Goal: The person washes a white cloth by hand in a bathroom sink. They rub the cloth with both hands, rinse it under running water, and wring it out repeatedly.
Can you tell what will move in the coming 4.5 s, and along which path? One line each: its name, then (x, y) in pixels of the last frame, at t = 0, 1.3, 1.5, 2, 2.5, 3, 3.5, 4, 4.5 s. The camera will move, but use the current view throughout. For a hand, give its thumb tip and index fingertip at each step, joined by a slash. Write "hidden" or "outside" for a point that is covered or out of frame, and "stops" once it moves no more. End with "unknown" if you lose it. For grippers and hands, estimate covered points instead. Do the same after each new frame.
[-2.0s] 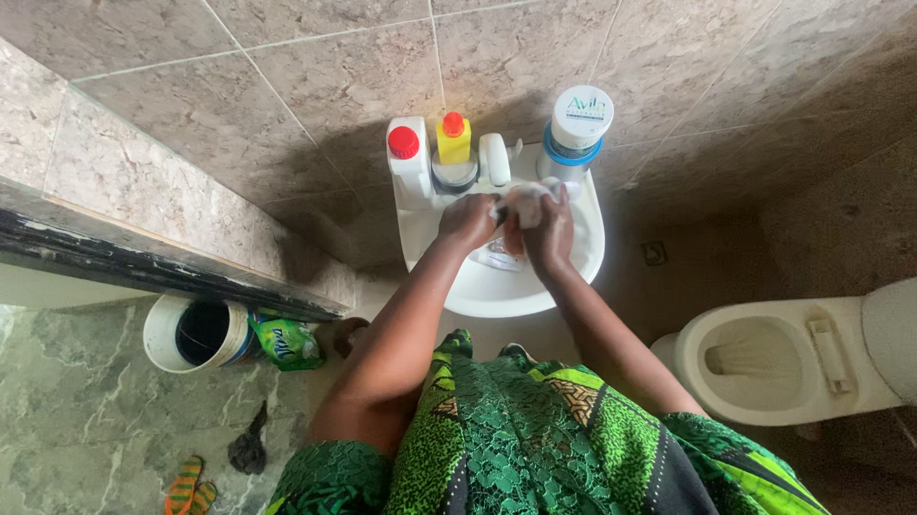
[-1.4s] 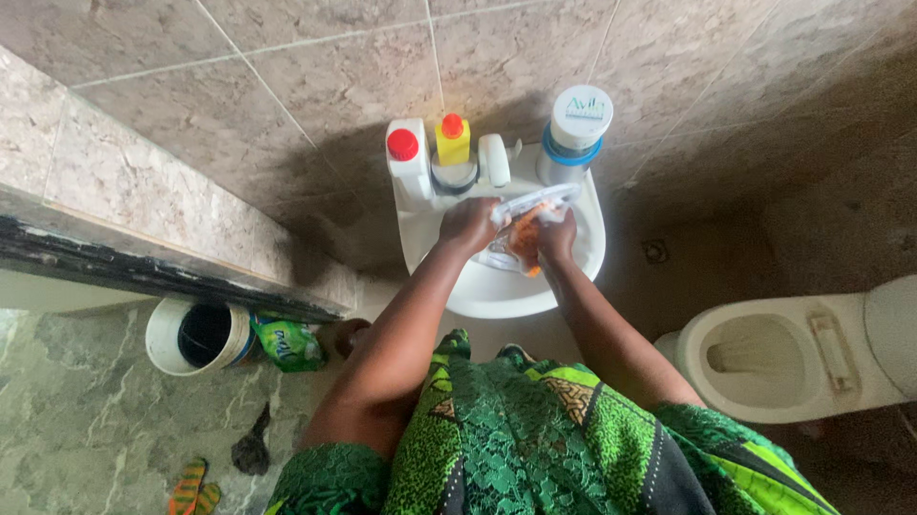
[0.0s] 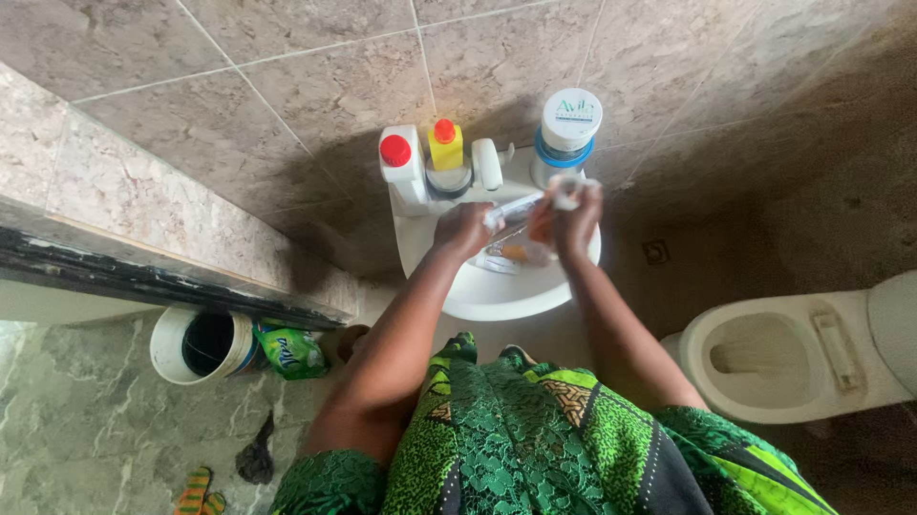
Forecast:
white and orange cloth: (539, 210) (546, 202) (526, 206) (546, 203) (514, 205) (537, 201) (538, 200) (556, 213) (492, 211)
left hand: (493, 224)/(496, 218) (508, 227)/(503, 217) (506, 226)/(501, 220) (493, 226)/(486, 215) (501, 220)/(493, 218) (501, 221)/(502, 213) (505, 221)/(508, 209) (511, 229)/(508, 213) (492, 229)/(481, 220)
right hand: (593, 186)/(562, 187) (571, 180)/(581, 160) (543, 204)/(538, 182) (575, 190)/(575, 167) (529, 204)/(523, 177) (558, 199)/(556, 181) (568, 193)/(553, 174) (568, 216)/(581, 187) (498, 227)/(494, 206)

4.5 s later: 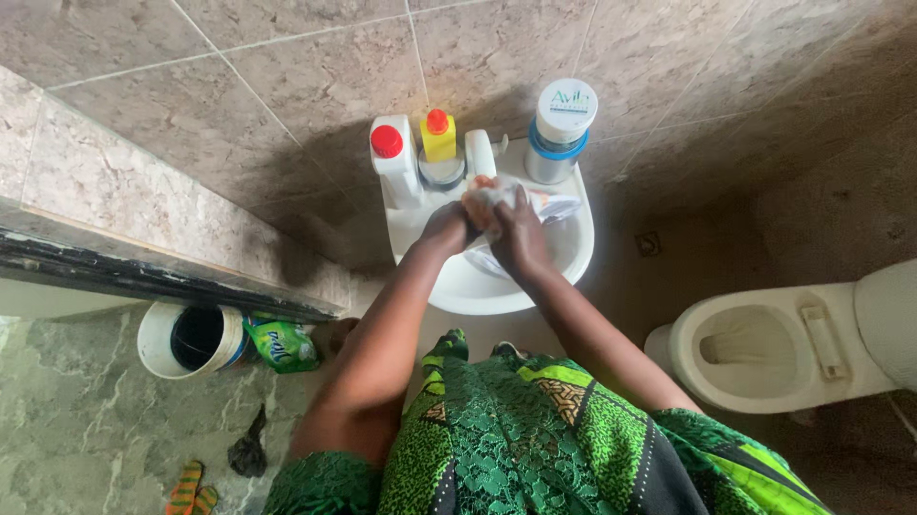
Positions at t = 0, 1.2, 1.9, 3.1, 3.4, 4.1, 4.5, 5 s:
white and orange cloth: (491, 205) (505, 195) (553, 198) (547, 210) (539, 218) (539, 218) (547, 212) (547, 208)
left hand: (491, 222)/(480, 213) (494, 223)/(482, 219) (494, 222)/(485, 203) (519, 204)/(523, 194) (515, 209)/(523, 198) (520, 215)/(520, 197) (526, 217)/(522, 200) (520, 211)/(521, 194)
right hand: (498, 220)/(493, 199) (511, 217)/(506, 199) (566, 194)/(578, 175) (549, 211)/(570, 203) (540, 214)/(557, 207) (538, 217)/(543, 213) (549, 215)/(569, 204) (551, 210)/(569, 197)

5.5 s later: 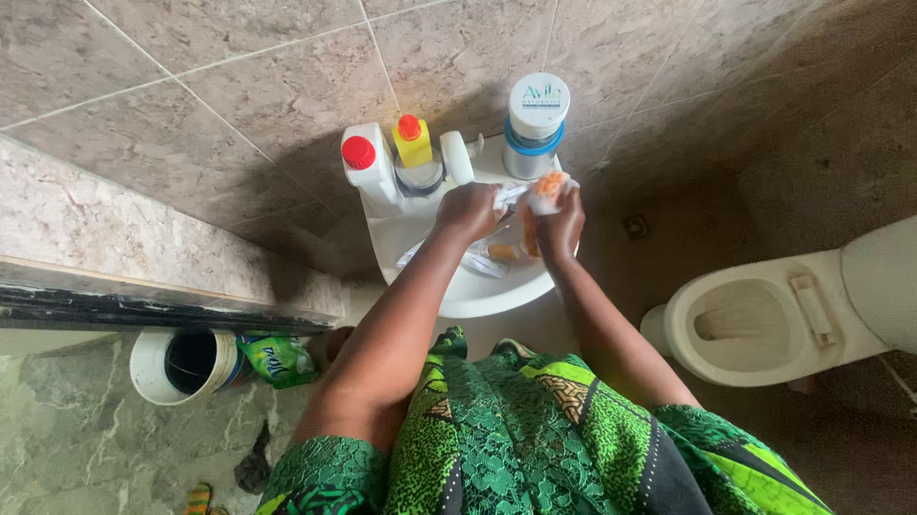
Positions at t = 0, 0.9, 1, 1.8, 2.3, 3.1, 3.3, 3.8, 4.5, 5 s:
white and orange cloth: (534, 197) (525, 193) (516, 193) (526, 189) (524, 190) (540, 192) (524, 192) (522, 192) (536, 195) (539, 199)
right hand: (537, 192)/(549, 184) (521, 207)/(535, 192) (516, 209)/(531, 192) (526, 196)/(532, 181) (517, 201)/(528, 192) (541, 191)/(547, 178) (516, 207)/(527, 189) (521, 204)/(532, 187) (540, 193)/(540, 181) (534, 203)/(545, 181)

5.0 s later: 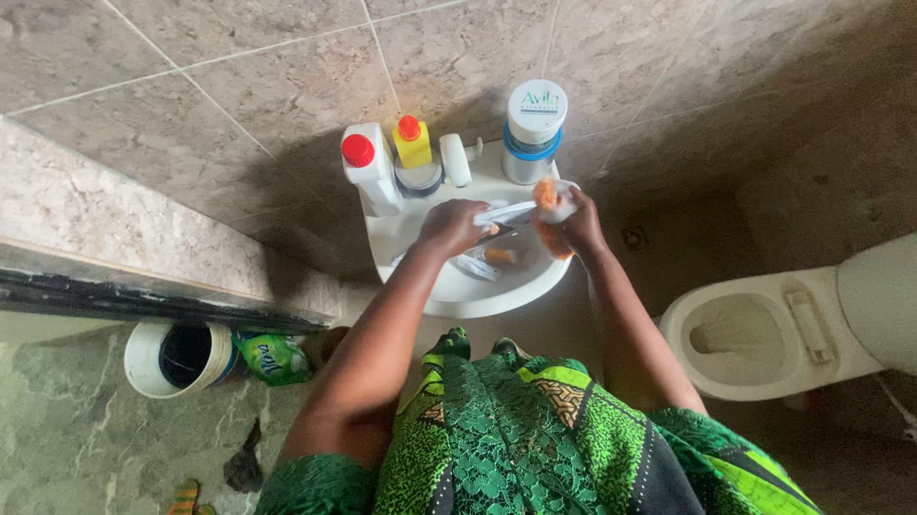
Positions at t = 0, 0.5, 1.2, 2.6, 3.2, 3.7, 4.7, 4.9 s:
white and orange cloth: (542, 209) (498, 196) (525, 194) (492, 204) (497, 205) (504, 207) (534, 204) (502, 205)
left hand: (496, 230)/(491, 208) (466, 216)/(464, 216) (478, 221)/(473, 204) (475, 222)/(475, 231) (478, 224)/(475, 223) (479, 223)/(474, 222) (489, 228)/(488, 216) (481, 224)/(474, 219)
right hand: (537, 213)/(549, 192) (504, 210)/(500, 202) (535, 186)/(537, 178) (488, 223)/(500, 205) (485, 218)/(505, 195) (491, 221)/(510, 200) (539, 177)/(541, 192) (492, 222)/(515, 200)

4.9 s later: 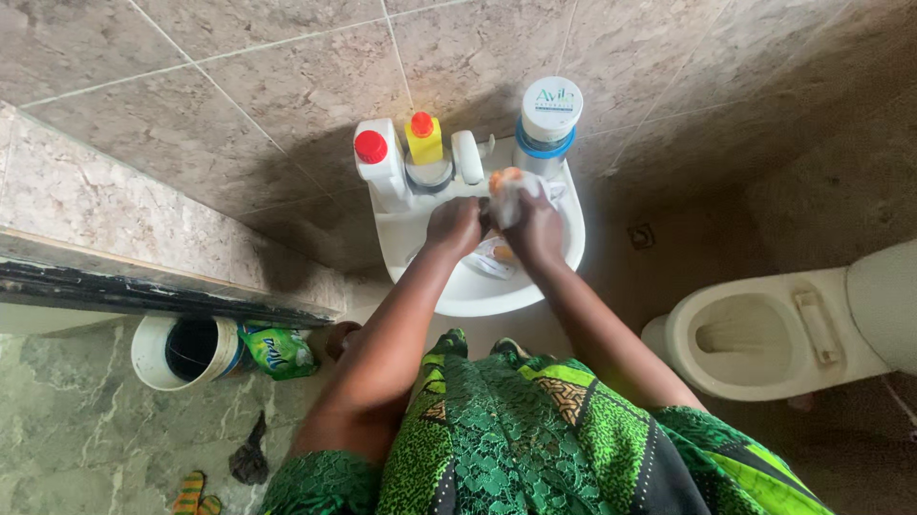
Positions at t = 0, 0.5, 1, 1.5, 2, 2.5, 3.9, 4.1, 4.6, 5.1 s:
white and orange cloth: (509, 197) (522, 195) (551, 217) (488, 205) (517, 199) (548, 202) (539, 197) (530, 199) (515, 197) (504, 197)
left hand: (487, 217)/(480, 212) (497, 221)/(493, 206) (507, 237)/(496, 225) (480, 229)/(471, 229) (479, 228)/(476, 216) (489, 228)/(490, 207) (475, 225)/(482, 212) (474, 224)/(479, 215) (472, 220)/(479, 213) (477, 224)/(473, 218)
right hand: (498, 215)/(521, 192) (508, 208)/(532, 188) (574, 192)/(568, 188) (481, 221)/(493, 197) (513, 214)/(523, 198) (577, 165)/(571, 163) (545, 188)/(551, 176) (526, 224)/(539, 192) (516, 211)/(517, 190) (502, 214)/(502, 200)

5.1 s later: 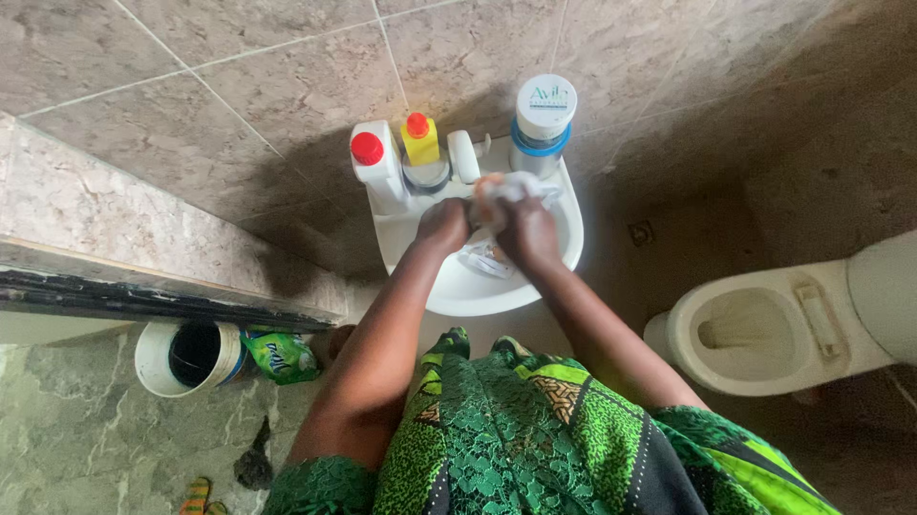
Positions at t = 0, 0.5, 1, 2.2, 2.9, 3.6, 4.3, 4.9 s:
white and orange cloth: (502, 196) (500, 197) (514, 196) (513, 201) (533, 195) (511, 205) (538, 199) (532, 196)
left hand: (476, 224)/(472, 218) (471, 223)/(468, 220) (472, 222)/(471, 213) (490, 203)/(484, 203) (485, 207)/(486, 200) (482, 203)/(483, 204) (485, 205)/(486, 200) (484, 210)/(485, 207)
right hand: (500, 213)/(500, 199) (492, 213)/(500, 209) (521, 206)/(522, 194) (498, 212)/(532, 191) (526, 196)/(554, 186) (498, 216)/(524, 199) (540, 198)/(563, 186) (537, 202)/(547, 186)

